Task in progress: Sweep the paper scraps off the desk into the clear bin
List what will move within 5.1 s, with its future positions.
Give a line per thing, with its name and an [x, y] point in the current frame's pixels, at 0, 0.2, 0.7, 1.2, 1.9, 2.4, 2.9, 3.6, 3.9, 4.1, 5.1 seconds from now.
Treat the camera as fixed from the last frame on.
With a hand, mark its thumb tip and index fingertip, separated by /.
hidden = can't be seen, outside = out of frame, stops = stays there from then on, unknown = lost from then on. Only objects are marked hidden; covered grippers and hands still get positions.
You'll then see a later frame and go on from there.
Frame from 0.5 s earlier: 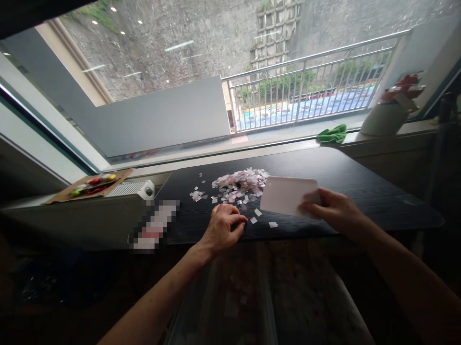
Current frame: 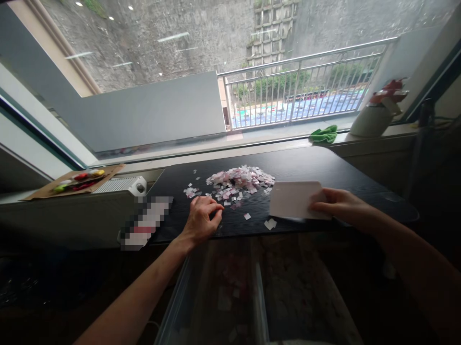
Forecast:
white plastic scraper: [296, 200] [295, 204] [275, 195] [292, 200] [276, 186] [267, 190] [258, 195] [254, 207] [254, 208] [255, 213] [247, 211]
left hand: [219, 210]/[223, 211] [217, 210]/[221, 211] [219, 212]/[223, 212] [220, 212]/[223, 212] [220, 212]/[223, 212] [220, 212]/[223, 212] [210, 207]/[213, 206] [206, 210]/[208, 201] stops
right hand: [309, 206]/[308, 202] [306, 212]/[305, 205] [286, 202]/[284, 194] [307, 206]/[304, 200] [285, 193]/[287, 188] [277, 197]/[280, 194] [267, 201]/[268, 197] [264, 214]/[265, 208] [266, 214]/[265, 208] [267, 216]/[264, 211] [258, 215]/[258, 209]

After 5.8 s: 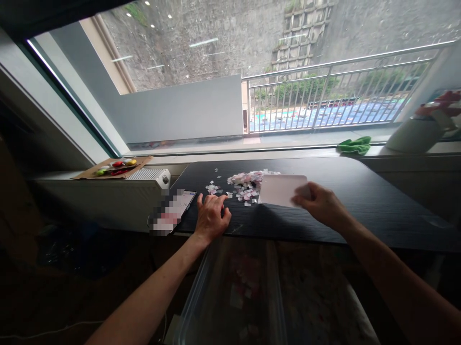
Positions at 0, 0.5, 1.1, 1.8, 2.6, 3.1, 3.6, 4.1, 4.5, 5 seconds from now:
white plastic scraper: [284, 191] [278, 188] [268, 192] [324, 207] [328, 215] [322, 220] [336, 192] [324, 188] [315, 192] [325, 186]
pile of paper scraps: [250, 183] [246, 184] [245, 181] [261, 183] stops
left hand: [225, 208]/[228, 200] [226, 209]/[229, 199] [226, 209]/[228, 199] [225, 208]/[228, 200] [280, 238]/[281, 232] [284, 241]/[286, 243] [244, 212]/[248, 211] stops
right hand: [294, 198]/[299, 198] [287, 195]/[292, 196] [280, 197]/[284, 197] [337, 217]/[337, 210] [342, 226]/[340, 219] [341, 232]/[335, 223] [347, 200]/[346, 197] [331, 195]/[336, 196] [326, 198]/[329, 197] [329, 197]/[332, 195]

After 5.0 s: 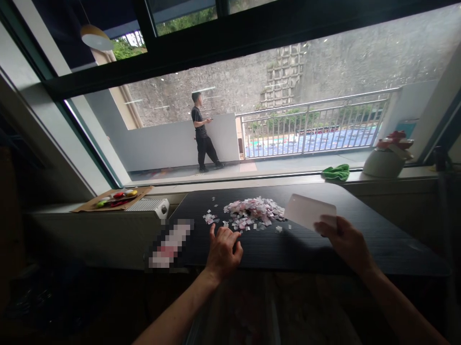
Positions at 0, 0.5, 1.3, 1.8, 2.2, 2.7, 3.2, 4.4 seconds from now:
white plastic scraper: [310, 213] [302, 221] [307, 220] [301, 222] [312, 220] [305, 220] [299, 223] [307, 225]
right hand: [315, 223]/[318, 221] [313, 227]/[314, 226] [319, 227]/[321, 227] [312, 228]/[315, 229] [323, 225]/[326, 227] [315, 228]/[319, 229] [311, 229]/[313, 229] [319, 234]/[319, 232]

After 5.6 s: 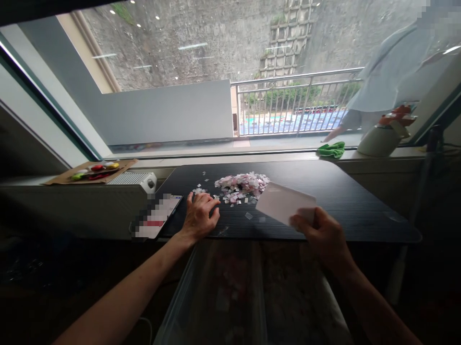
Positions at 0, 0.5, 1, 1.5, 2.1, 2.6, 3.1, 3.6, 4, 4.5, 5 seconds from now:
white plastic scraper: [286, 205] [289, 207] [280, 217] [274, 218] [314, 193] [304, 194] [298, 207] [297, 216] [302, 209] [271, 198] [261, 190]
right hand: [292, 217]/[298, 221] [296, 219]/[299, 217] [288, 229]/[291, 228] [283, 227]/[284, 225] [324, 202]/[325, 200] [311, 200]/[313, 195] [310, 214]/[308, 206] [312, 223]/[306, 215] [316, 214]/[312, 207] [278, 202]/[283, 200] [267, 198]/[271, 198]

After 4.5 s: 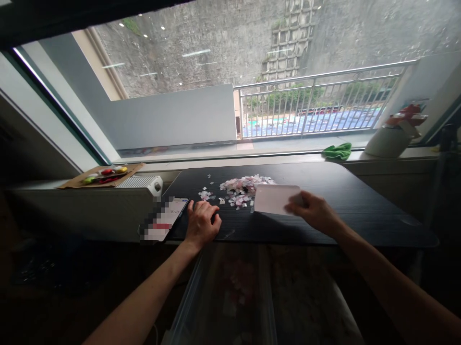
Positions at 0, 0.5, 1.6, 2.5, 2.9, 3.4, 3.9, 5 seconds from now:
white plastic scraper: [277, 199] [267, 191] [272, 197] [265, 201] [266, 204] [258, 204] [266, 204] hidden
right hand: [285, 203]/[290, 202] [273, 200]/[277, 199] [279, 203]/[284, 204] [275, 207]/[280, 208] [278, 210]/[280, 210] [271, 210]/[274, 209] [280, 208]/[285, 210] unknown

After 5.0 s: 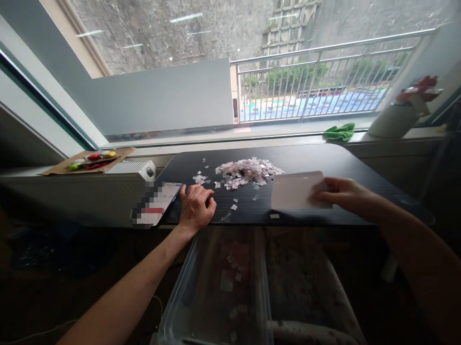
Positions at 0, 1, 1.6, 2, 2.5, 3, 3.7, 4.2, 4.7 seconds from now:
white plastic scraper: hidden [299, 197] [293, 187] [283, 195] [302, 195] [310, 204] [300, 187] [303, 186] hidden

